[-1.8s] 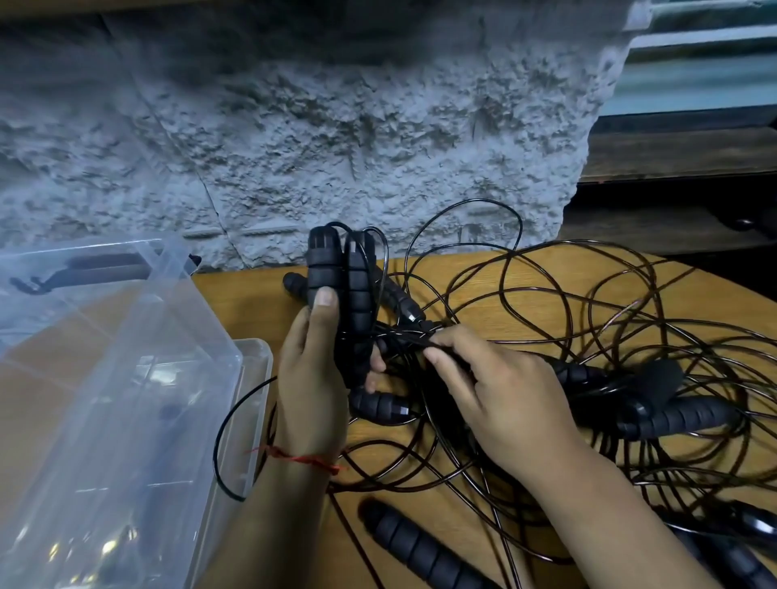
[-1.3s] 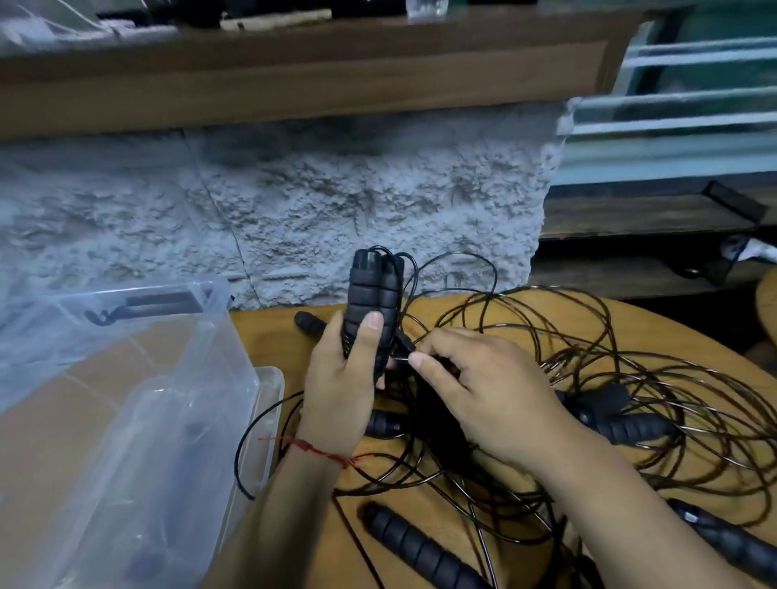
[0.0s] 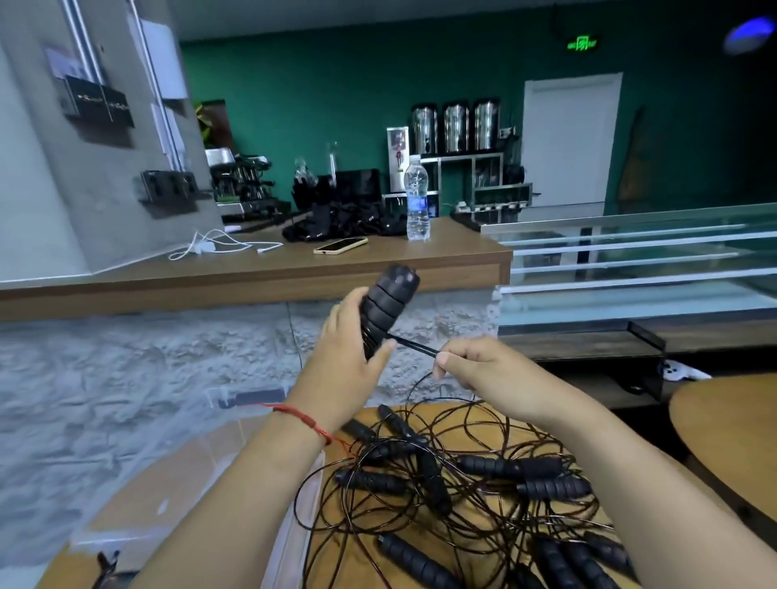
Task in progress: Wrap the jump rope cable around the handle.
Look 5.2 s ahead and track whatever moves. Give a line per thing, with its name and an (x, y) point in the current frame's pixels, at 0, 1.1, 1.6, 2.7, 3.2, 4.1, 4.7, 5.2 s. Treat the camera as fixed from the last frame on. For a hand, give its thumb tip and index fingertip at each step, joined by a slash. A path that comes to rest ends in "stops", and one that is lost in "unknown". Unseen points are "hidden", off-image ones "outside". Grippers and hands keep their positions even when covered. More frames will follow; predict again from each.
black jump rope with foam handles: (380, 316) (448, 474) (446, 497) (368, 513) (387, 517) (424, 583) outside outside
left hand: (392, 340)/(370, 289) (444, 455)/(441, 445) (464, 524)/(446, 438) (383, 507)/(395, 507) (432, 544)/(389, 485) (457, 580)/(438, 518) outside (435, 581)/(480, 575)
right hand: (443, 351)/(441, 379) (438, 446)/(447, 444) (430, 465)/(436, 463) (431, 541)/(432, 563) (438, 536)/(454, 568) (435, 560)/(461, 588) outside (424, 553)/outside

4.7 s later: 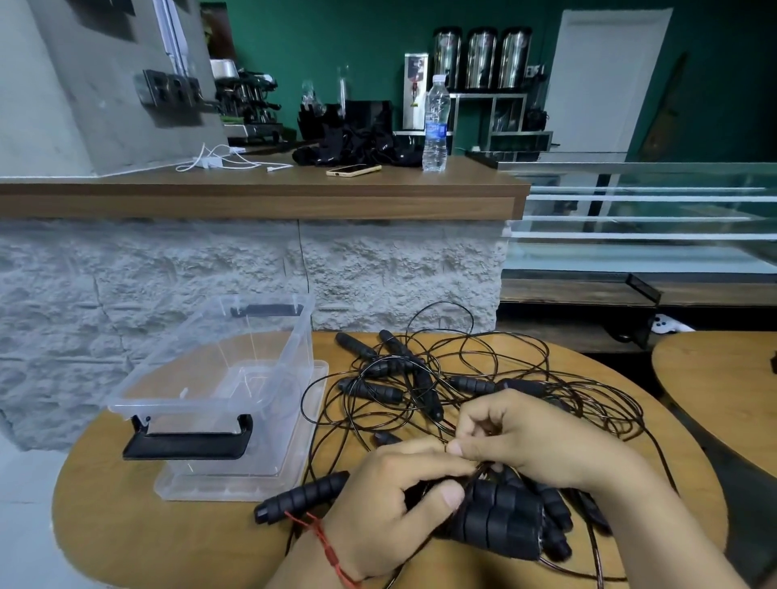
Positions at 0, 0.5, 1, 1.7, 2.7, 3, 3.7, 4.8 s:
black jump rope with foam handles: (474, 512) (452, 482) (402, 411) (399, 409) (396, 410) (422, 454) (446, 480) (360, 412)
left hand: (462, 474)/(477, 466) (440, 433)/(475, 437) (417, 407)/(421, 411) (405, 398)/(421, 406) (400, 426)/(385, 380) (449, 456)/(429, 441) (471, 507)/(453, 422) (372, 398)/(376, 394)
right hand: (447, 448)/(467, 458) (429, 420)/(460, 460) (446, 405)/(432, 408) (424, 413)/(426, 417) (416, 457)/(426, 465) (435, 428)/(456, 429) (440, 441)/(456, 448) (425, 472)/(414, 455)

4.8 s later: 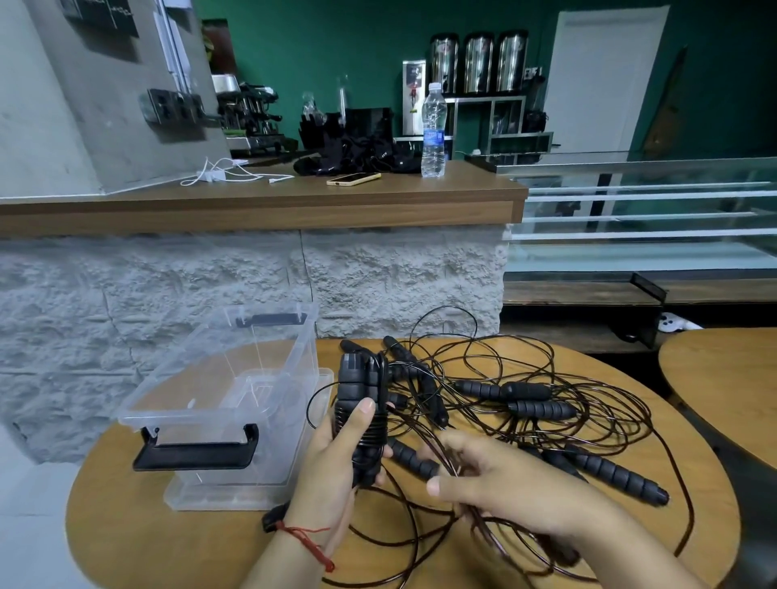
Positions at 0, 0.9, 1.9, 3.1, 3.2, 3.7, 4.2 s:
black jump rope with foam handles: (362, 419) (373, 413) (389, 424) (434, 474) (427, 459) (406, 441) (399, 444)
left hand: (373, 404)/(378, 400) (401, 420)/(389, 404) (398, 443)/(383, 401) (453, 485)/(438, 435) (438, 464)/(435, 424) (386, 411)/(421, 433) (377, 410)/(425, 432)
right hand: (427, 478)/(416, 460) (436, 418)/(430, 440) (402, 447)/(408, 445) (426, 434)/(440, 462) (433, 445)/(444, 457) (434, 425)/(431, 457) (456, 446)/(454, 461)

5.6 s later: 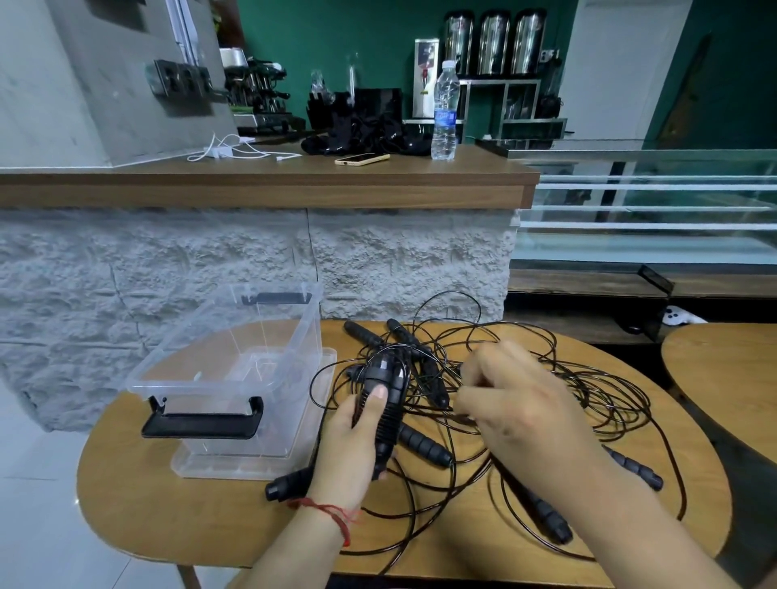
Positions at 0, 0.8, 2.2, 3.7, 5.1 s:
black jump rope with foam handles: (382, 410) (449, 477) (444, 474) outside (435, 336)
left hand: (380, 386)/(392, 405) (453, 439)/(459, 455) (454, 418)/(459, 454) outside/(438, 557) (434, 327)/(429, 327)
right hand: (478, 399)/(470, 417) (412, 356)/(409, 341) (445, 336)/(431, 354) (424, 506)/(430, 524) (441, 307)/(446, 318)

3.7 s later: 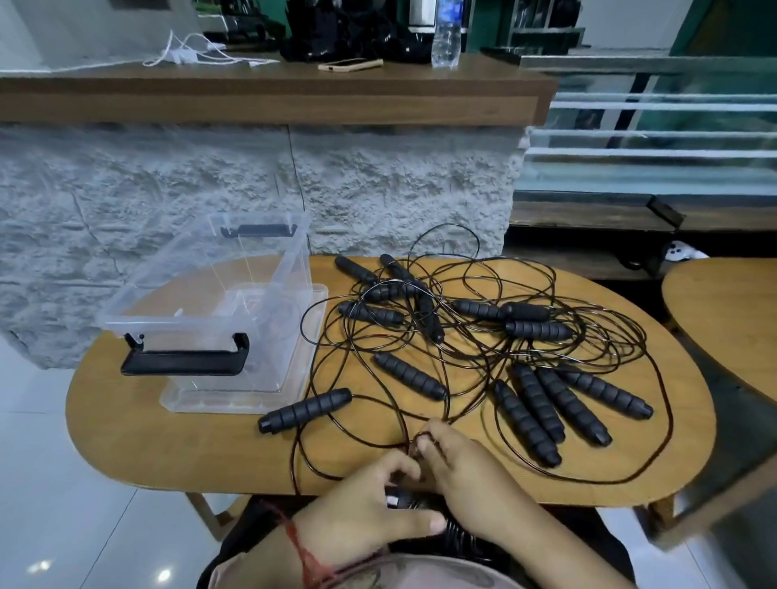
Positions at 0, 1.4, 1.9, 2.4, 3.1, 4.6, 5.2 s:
black jump rope with foam handles: (439, 516) (432, 270) (430, 260) (432, 252) (436, 268) (430, 276) (436, 268)
left hand: (444, 519)/(430, 482) (431, 261)/(425, 262) (431, 243)/(430, 252) (418, 246)/(420, 242) (432, 262)/(427, 264) (417, 286)/(421, 278) (423, 260)/(406, 265)
right hand: (418, 436)/(423, 452) (439, 240)/(443, 252) (441, 237)/(436, 232) (451, 231)/(432, 234) (436, 253)/(431, 241) (427, 275)/(426, 269) (437, 252)/(426, 259)

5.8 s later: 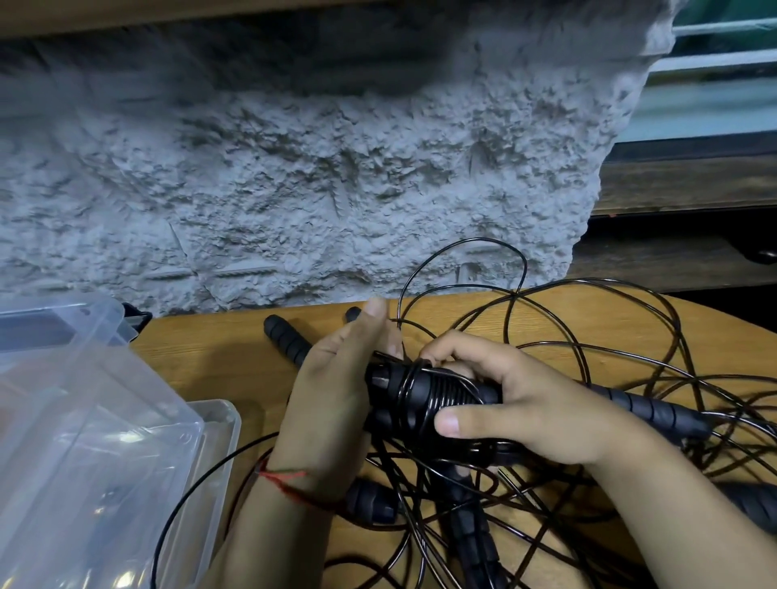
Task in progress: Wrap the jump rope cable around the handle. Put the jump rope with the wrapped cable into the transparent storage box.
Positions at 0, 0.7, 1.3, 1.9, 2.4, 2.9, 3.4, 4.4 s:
black jump rope with foam handles: (443, 403) (451, 388) (438, 371) (422, 386) (406, 355) (369, 286) hidden outside
left hand: (380, 301)/(391, 364) (403, 340)/(375, 353) (380, 322)/(377, 328) (389, 345)/(395, 333) (317, 290)/(366, 293) (247, 210)/(333, 214) unknown
right hand: (437, 418)/(423, 379) (451, 363)/(430, 355) (436, 355)/(431, 333) (418, 392)/(424, 344) (432, 322)/(401, 309) (390, 256)/(362, 232) unknown

